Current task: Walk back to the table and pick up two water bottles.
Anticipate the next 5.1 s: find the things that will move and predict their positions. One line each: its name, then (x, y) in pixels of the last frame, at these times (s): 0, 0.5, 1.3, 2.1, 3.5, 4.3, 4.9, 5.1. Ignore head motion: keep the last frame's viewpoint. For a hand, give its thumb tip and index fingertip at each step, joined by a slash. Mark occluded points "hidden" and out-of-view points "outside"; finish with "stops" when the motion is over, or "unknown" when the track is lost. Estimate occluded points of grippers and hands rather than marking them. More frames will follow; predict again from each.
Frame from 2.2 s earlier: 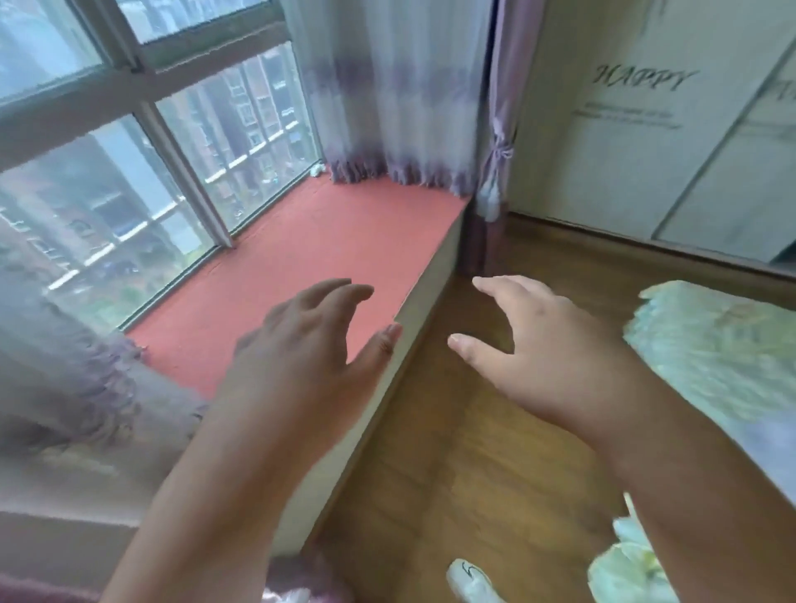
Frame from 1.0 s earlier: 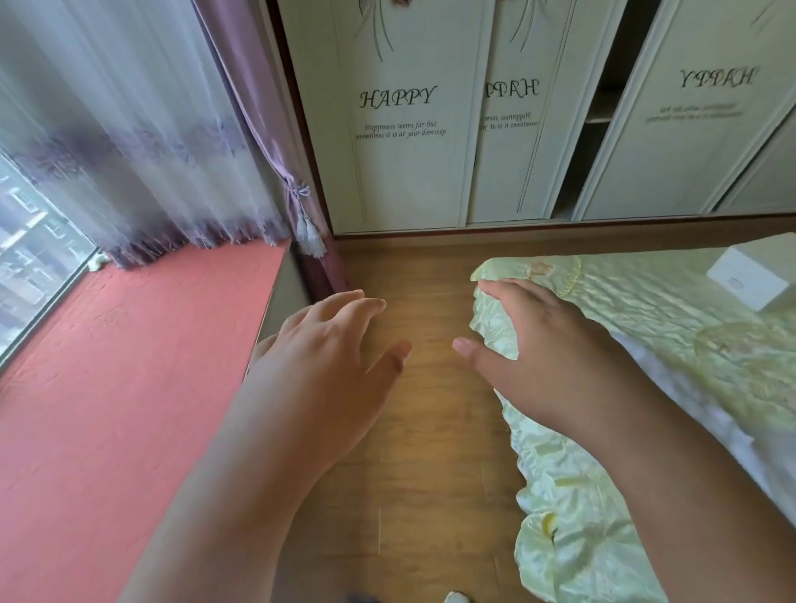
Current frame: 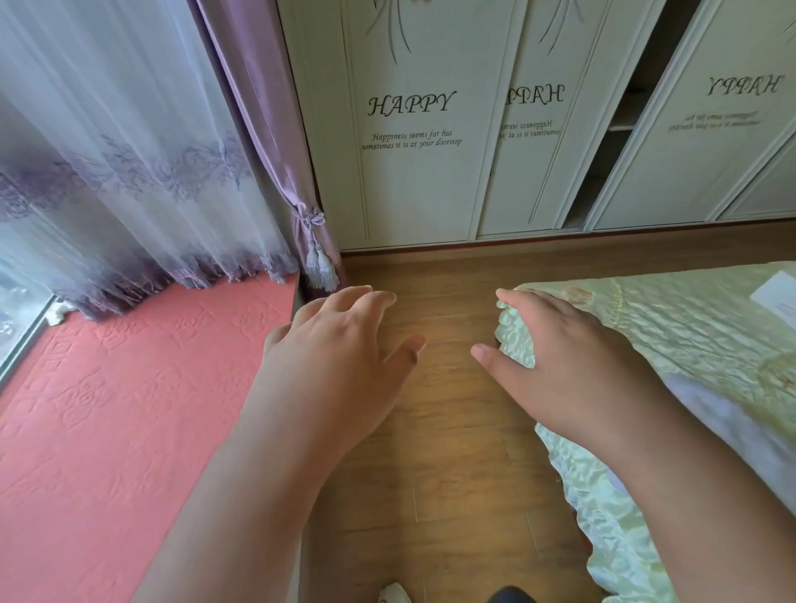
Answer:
left hand: (424, 327)/(397, 280) (429, 243)/(406, 215) (470, 140)/(448, 126) (396, 71)/(389, 62) (507, 33)/(506, 26) (545, 23)/(555, 20) (621, 18)/(635, 12) (644, 21)/(658, 16)
right hand: (478, 338)/(501, 279) (468, 248)/(481, 212) (493, 138)/(497, 118) (423, 80)/(438, 63) (516, 36)/(534, 28) (552, 29)/(579, 26) (631, 22)/(662, 20) (657, 23)/(690, 21)

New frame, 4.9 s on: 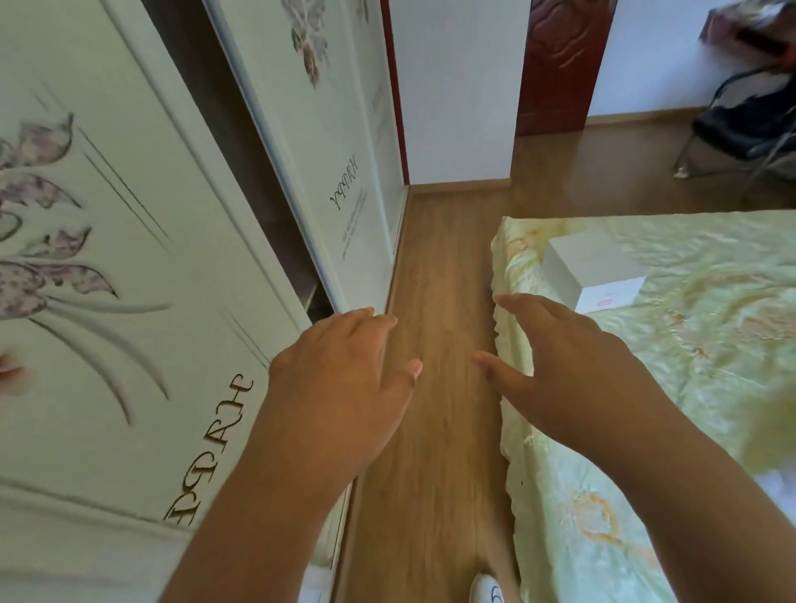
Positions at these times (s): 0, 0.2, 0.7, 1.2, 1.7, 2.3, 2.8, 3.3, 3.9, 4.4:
left hand: (419, 350)/(394, 299) (451, 306)/(426, 266) (465, 236)/(447, 213) (419, 158)/(412, 144) (429, 130)/(423, 121) (469, 90)/(459, 84) (470, 78)/(464, 72) (434, 60)/(430, 56) (427, 49)/(421, 47) (440, 30)/(433, 29)
right hand: (472, 348)/(495, 285) (499, 298)/(521, 245) (506, 227)/(525, 197) (450, 153)/(473, 133) (454, 129)/(473, 114) (490, 85)/(500, 73) (490, 75)/(503, 66) (449, 57)/(462, 47) (444, 47)/(453, 40) (455, 29)/(463, 22)

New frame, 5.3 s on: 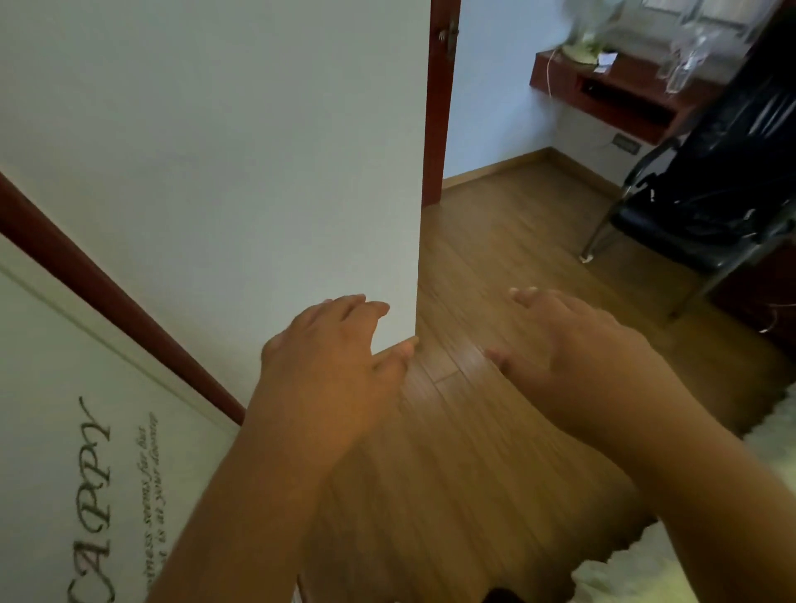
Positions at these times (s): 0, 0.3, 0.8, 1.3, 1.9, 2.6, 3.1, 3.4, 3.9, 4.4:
left hand: (412, 336)/(383, 289) (420, 280)/(399, 243) (457, 165)/(435, 140) (518, 135)/(502, 118) (532, 74)/(531, 66) (569, 50)/(568, 44) (615, 26)/(612, 20) (620, 23)/(617, 18) (614, 0)/outside outside
right hand: (482, 344)/(512, 276) (487, 286)/(519, 236) (498, 166)/(521, 131) (558, 138)/(582, 112) (558, 83)/(590, 65) (589, 60)/(616, 47) (635, 32)/(658, 18) (640, 29)/(662, 17) outside (627, 4)/outside

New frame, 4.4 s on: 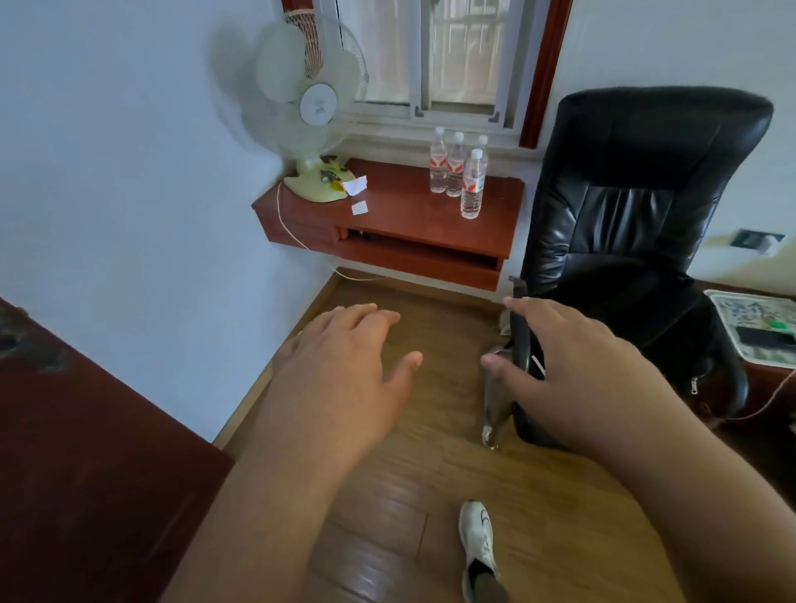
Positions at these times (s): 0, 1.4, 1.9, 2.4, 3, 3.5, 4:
clear water bottle with red label and white cap: (473, 187) (473, 187) (473, 187) (473, 187) (471, 187) (449, 191) (435, 194)
left hand: (423, 347)/(400, 299) (427, 123)/(420, 113) (426, 114)/(424, 106) (437, 125)/(433, 117) (448, 156)/(448, 147) (445, 164)/(449, 151) (440, 166)/(440, 162)
right hand: (478, 351)/(504, 283) (460, 126)/(479, 105) (454, 121)/(475, 105) (467, 127)/(476, 118) (470, 159)/(472, 155) (449, 164)/(448, 157) (445, 143)/(452, 139)

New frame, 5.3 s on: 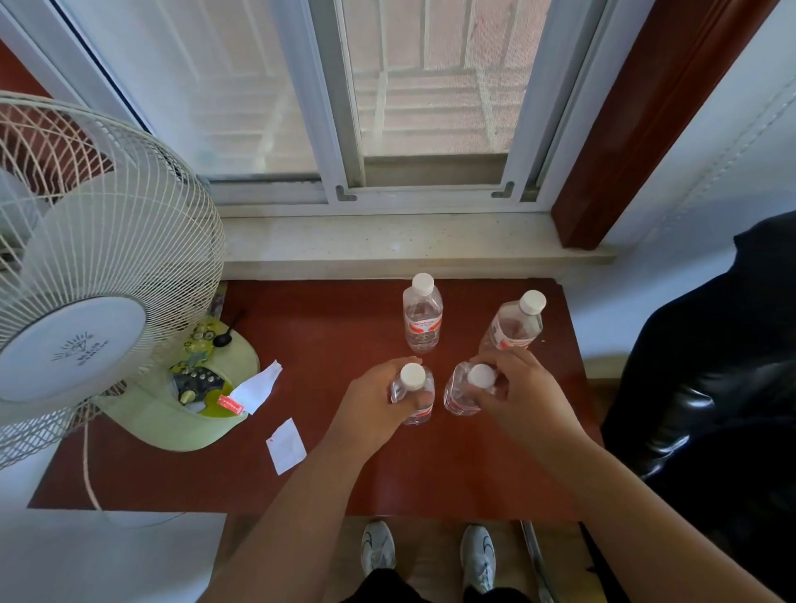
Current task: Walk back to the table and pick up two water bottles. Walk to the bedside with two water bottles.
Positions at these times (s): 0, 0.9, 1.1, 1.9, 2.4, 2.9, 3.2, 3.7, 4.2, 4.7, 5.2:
clear water bottle with red label and white cap: (413, 394) (431, 351) (458, 329) (567, 320) (687, 426) outside hidden hidden hidden hidden hidden
clear water bottle with red label and white cap: (469, 388) (508, 371) (538, 352) (709, 363) outside outside hidden hidden hidden hidden hidden
left hand: (428, 399)/(424, 363) (458, 384)/(431, 312) (502, 368)/(469, 289) (668, 390)/(614, 259) (788, 562)/(775, 376) outside unknown
right hand: (468, 392)/(472, 363) (495, 396)/(523, 335) (534, 381)/(570, 308) (723, 388)/outside outside unknown

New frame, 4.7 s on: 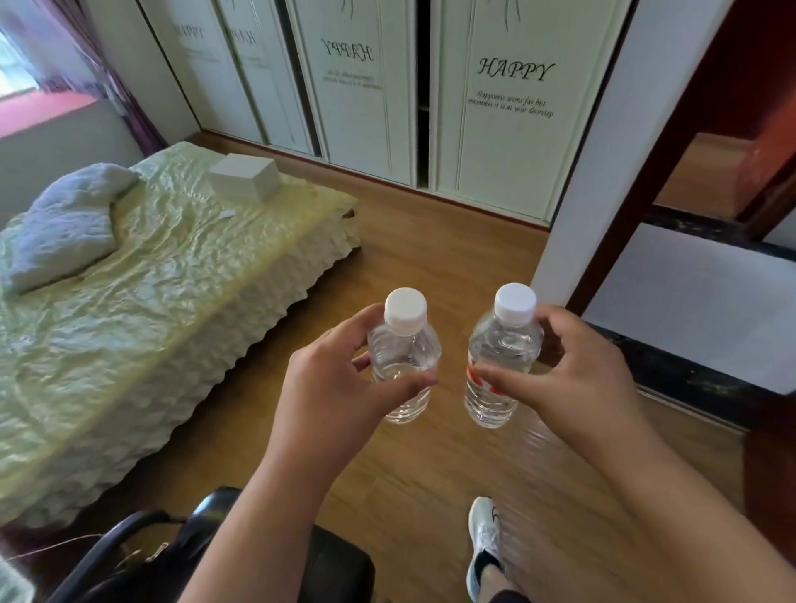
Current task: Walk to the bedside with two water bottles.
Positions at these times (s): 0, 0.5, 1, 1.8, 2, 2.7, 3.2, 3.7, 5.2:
clear water bottle with red label and white cap: (404, 356) (466, 225) (467, 175) (395, 89) (388, 86) (408, 37) (394, 33) (372, 11) (338, 0)
clear water bottle with red label and white cap: (502, 356) (542, 223) (531, 178) (452, 88) (439, 87) (445, 43) (427, 38) (400, 21) (355, 6)
left hand: (443, 381)/(402, 303) (498, 237)/(455, 188) (493, 188)/(462, 151) (410, 96)/(394, 72) (403, 94)/(388, 70) (422, 43)/(404, 23) (406, 36)/(393, 21) (381, 17)/outside (348, 3)/outside
right hand: (474, 375)/(510, 308) (524, 234)/(546, 191) (516, 187)/(535, 152) (437, 93)/(461, 72) (426, 92)/(445, 73) (436, 48)/(447, 30) (418, 41)/(429, 29) (392, 26)/(403, 11) (351, 9)/(352, 1)

